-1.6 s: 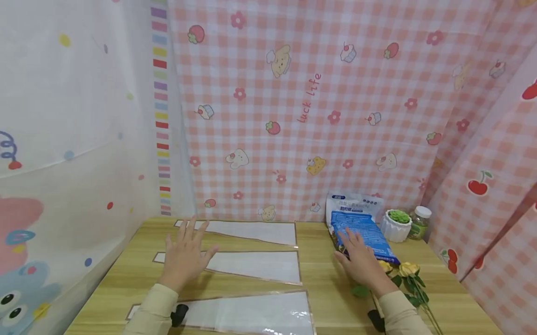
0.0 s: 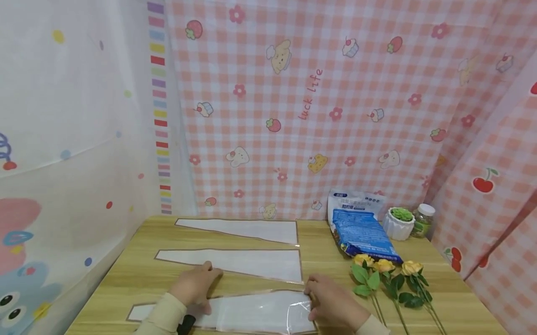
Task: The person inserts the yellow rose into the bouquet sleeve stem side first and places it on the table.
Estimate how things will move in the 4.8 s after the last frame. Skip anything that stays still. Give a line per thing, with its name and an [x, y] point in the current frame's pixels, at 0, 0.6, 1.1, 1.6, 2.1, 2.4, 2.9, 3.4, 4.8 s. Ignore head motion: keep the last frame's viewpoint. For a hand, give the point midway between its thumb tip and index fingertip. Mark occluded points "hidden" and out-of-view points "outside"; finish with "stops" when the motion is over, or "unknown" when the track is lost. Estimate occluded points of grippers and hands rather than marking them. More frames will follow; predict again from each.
white bouquet sleeve with brown border: [237, 312] [234, 309] [233, 305] [233, 300] [231, 304] [233, 306] [224, 294] [224, 287] [221, 285]
left hand: [217, 286] [217, 285] [217, 285] [216, 284] [216, 283] [221, 280] [265, 280] [274, 277] [273, 273]
right hand: [304, 302] [301, 284] [299, 270] [296, 276] [292, 282] [289, 283] [282, 277] stops

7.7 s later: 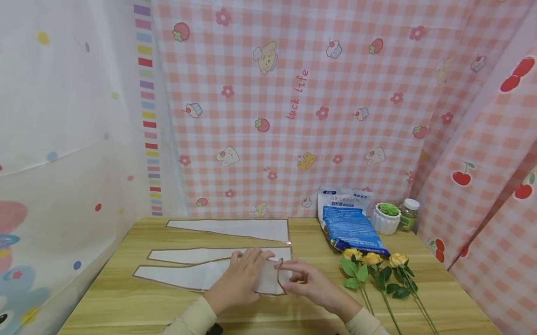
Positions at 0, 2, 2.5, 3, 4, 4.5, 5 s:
yellow rose with stem: [409, 285] [409, 285] [413, 280] [416, 274] [401, 251] [385, 246] [372, 240]

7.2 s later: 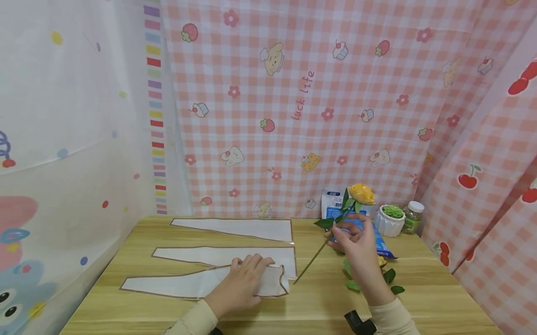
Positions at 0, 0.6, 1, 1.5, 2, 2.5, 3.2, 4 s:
yellow rose with stem: [331, 233] [325, 238] [320, 241] [317, 244] [312, 245] [306, 246] [301, 249] [301, 249]
right hand: [336, 218] [329, 223] [326, 226] [324, 230] [318, 234] [312, 236] [307, 237] [311, 234]

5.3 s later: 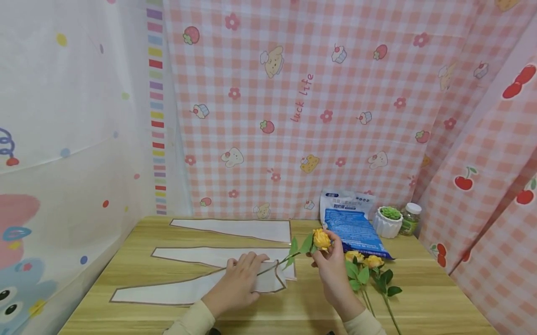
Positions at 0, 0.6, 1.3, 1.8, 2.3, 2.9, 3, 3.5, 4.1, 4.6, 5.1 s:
yellow rose with stem: [287, 258] [284, 260] [279, 264] [276, 267] [271, 269] [264, 270] [263, 270] [261, 271] [254, 274] [251, 274] [249, 274]
right hand: [316, 237] [317, 238] [315, 234] [312, 239] [307, 242] [303, 246] [302, 246] [301, 249] [294, 256] [291, 257] [290, 259]

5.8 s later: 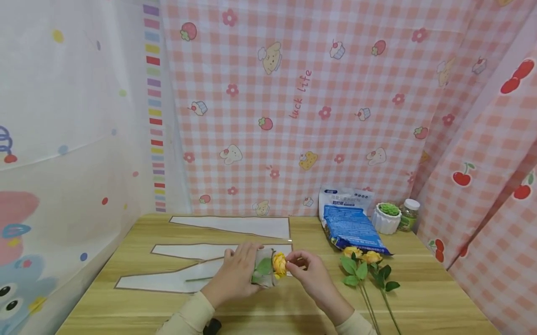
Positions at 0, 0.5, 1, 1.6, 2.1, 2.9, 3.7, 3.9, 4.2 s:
yellow rose with stem: [244, 272] [240, 271] [237, 271] [233, 271] [231, 271] stops
right hand: [284, 258] [281, 261] [279, 259] [276, 257] [274, 259] [264, 267] stops

